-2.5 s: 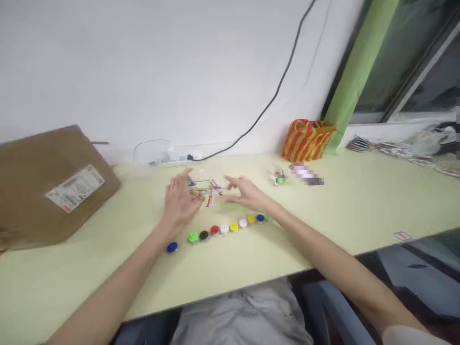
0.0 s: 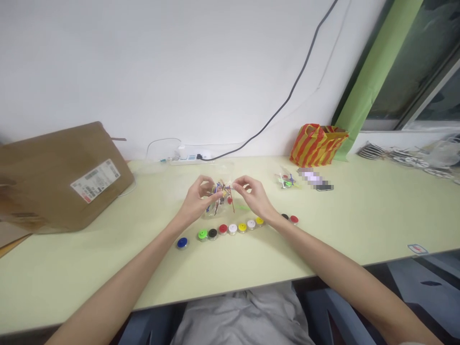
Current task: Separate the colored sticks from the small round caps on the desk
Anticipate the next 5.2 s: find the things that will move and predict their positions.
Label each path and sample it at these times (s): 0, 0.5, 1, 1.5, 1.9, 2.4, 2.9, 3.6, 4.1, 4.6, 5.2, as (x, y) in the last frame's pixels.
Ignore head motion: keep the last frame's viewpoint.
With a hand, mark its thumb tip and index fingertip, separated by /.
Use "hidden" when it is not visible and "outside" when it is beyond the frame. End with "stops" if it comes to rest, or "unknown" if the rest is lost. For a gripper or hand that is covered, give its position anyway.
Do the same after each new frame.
left hand: (224, 194)/(214, 186) (216, 185)/(215, 186) (216, 184)/(210, 186) (216, 185)/(208, 186) (217, 185)/(212, 187) (217, 185)/(211, 186) (211, 180)/(205, 181) (223, 191)/(220, 185) (218, 186)/(216, 184) (213, 181)/(218, 178) (208, 184)/(212, 191)
right hand: (233, 184)/(233, 188) (234, 184)/(233, 189) (230, 188)/(232, 191) (237, 183)/(234, 178) (236, 183)/(228, 184) (238, 182)/(235, 189) (232, 186)/(233, 181) (227, 193)/(232, 196) (229, 190)/(231, 190) (233, 183)/(229, 174) (242, 186)/(232, 187)

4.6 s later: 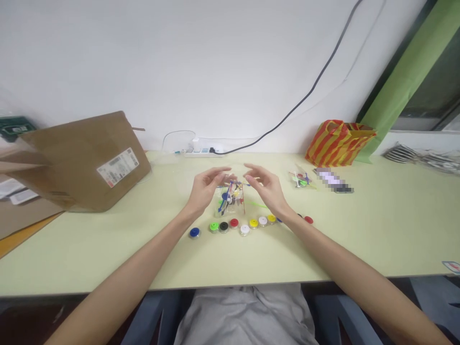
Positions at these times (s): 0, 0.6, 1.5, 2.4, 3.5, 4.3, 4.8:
clear plastic bag of colored sticks: (231, 197) (234, 198) (237, 201) (226, 182) (307, 158) (302, 174) (300, 170)
left hand: (227, 173)/(231, 170) (222, 176)/(226, 183) (234, 178)/(234, 179) (211, 161)/(210, 164) (215, 171)/(207, 155) (212, 174)/(205, 158) (212, 175)/(207, 159)
right hand: (247, 176)/(243, 167) (256, 180)/(245, 180) (241, 180)/(241, 184) (230, 194)/(229, 181) (311, 157)/(311, 161) (314, 167)/(316, 171) (313, 168)/(313, 169)

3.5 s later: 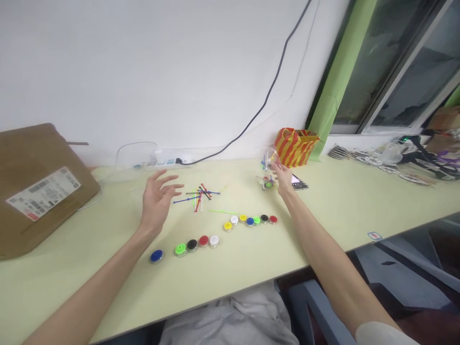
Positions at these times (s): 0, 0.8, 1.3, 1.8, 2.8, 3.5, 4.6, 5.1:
clear plastic bag of colored sticks: (269, 165) (267, 179) (266, 176) (261, 157) (250, 181) (266, 178) (263, 182) (263, 182)
left hand: (178, 188)/(169, 171) (176, 190)/(167, 174) (176, 192)/(169, 175) (181, 195)/(181, 180) (180, 195)/(179, 178) (181, 195)/(181, 179) (223, 249)/(221, 236) (209, 212)/(199, 222)
right hand: (271, 163)/(273, 167) (277, 172)/(278, 175) (276, 172)/(276, 174) (260, 172)/(266, 165) (263, 181)/(265, 178) (255, 183)/(255, 177) (226, 222)/(226, 221) (224, 220)/(228, 220)

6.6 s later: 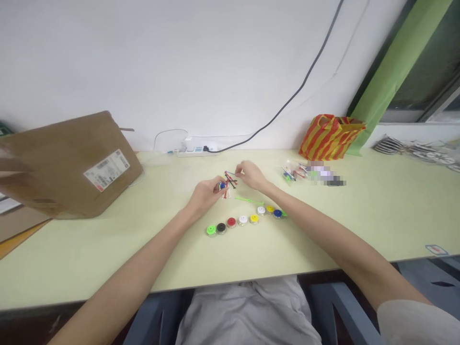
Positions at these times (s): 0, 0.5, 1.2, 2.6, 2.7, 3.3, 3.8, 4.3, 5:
blue round cap: (222, 186) (232, 185) (237, 190) (236, 190) (237, 190) (234, 188) (232, 183) stops
blue plastic stick: (237, 181) (235, 182) (235, 186) (232, 185) (232, 185) (231, 183) (228, 178) (235, 178) (233, 178)
left hand: (225, 189)/(225, 188) (236, 192)/(235, 186) (243, 198)/(234, 196) (240, 194)/(239, 191) (240, 194)/(240, 193) (242, 191)/(239, 190) (237, 189)/(239, 184) (235, 188)/(243, 183) (236, 185)/(234, 183)
right hand: (238, 174)/(237, 176) (239, 186)/(242, 186) (239, 186)/(240, 188) (239, 191)/(237, 189) (239, 191)/(237, 189) (240, 188)/(235, 187) (238, 187)/(235, 187) (239, 186)/(236, 184) (240, 182)/(238, 182)

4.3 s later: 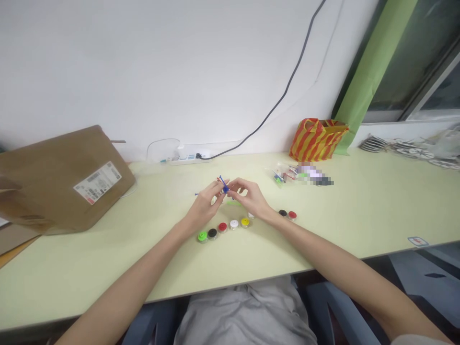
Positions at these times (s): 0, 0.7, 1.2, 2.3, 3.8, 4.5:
green round cap: (202, 236) (202, 236) (202, 236) (202, 236) (208, 192) (218, 199)
blue plastic stick: (224, 185) (224, 184) (217, 188) (258, 185) (253, 187) (253, 187)
green plastic stick: (237, 203) (237, 203) (237, 203) (237, 203) (237, 198) (223, 199)
left hand: (226, 194)/(233, 188) (226, 191)/(224, 189) (220, 194)/(220, 188) (220, 196)/(226, 197) (214, 195)/(211, 191) (231, 201)/(232, 198)
right hand: (229, 192)/(227, 190) (230, 188)/(228, 188) (243, 201)/(242, 203) (265, 184)/(263, 186) (242, 196)/(241, 199) (225, 197)/(229, 198)

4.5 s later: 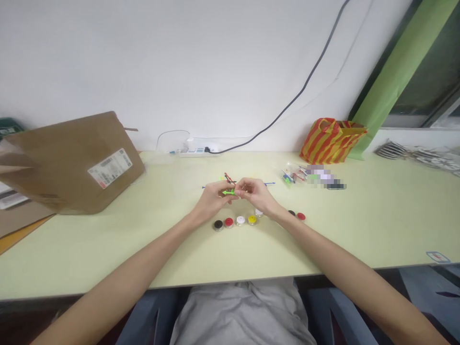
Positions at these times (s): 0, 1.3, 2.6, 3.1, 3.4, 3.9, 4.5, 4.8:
green round cap: (226, 193) (234, 188) hidden hidden hidden hidden hidden hidden
black round cap: (218, 224) (218, 224) (220, 224) (219, 186) (221, 187) (213, 181) stops
green plastic stick: (233, 193) (231, 190) (262, 188) (262, 188) (262, 190) hidden hidden hidden
left hand: (238, 196)/(240, 193) (237, 193)/(237, 188) (219, 231)/(215, 220) (221, 191)/(221, 185) (224, 191)/(225, 190) (218, 184)/(219, 181) (219, 188)/(219, 186) (220, 188)/(220, 186)
right hand: (233, 192)/(237, 193) (236, 190)/(235, 189) (270, 189)/(265, 190) (270, 190)/(266, 192) (272, 192)/(267, 192) (248, 195)/(245, 197) (228, 181)/(227, 182) (224, 179)/(225, 181)

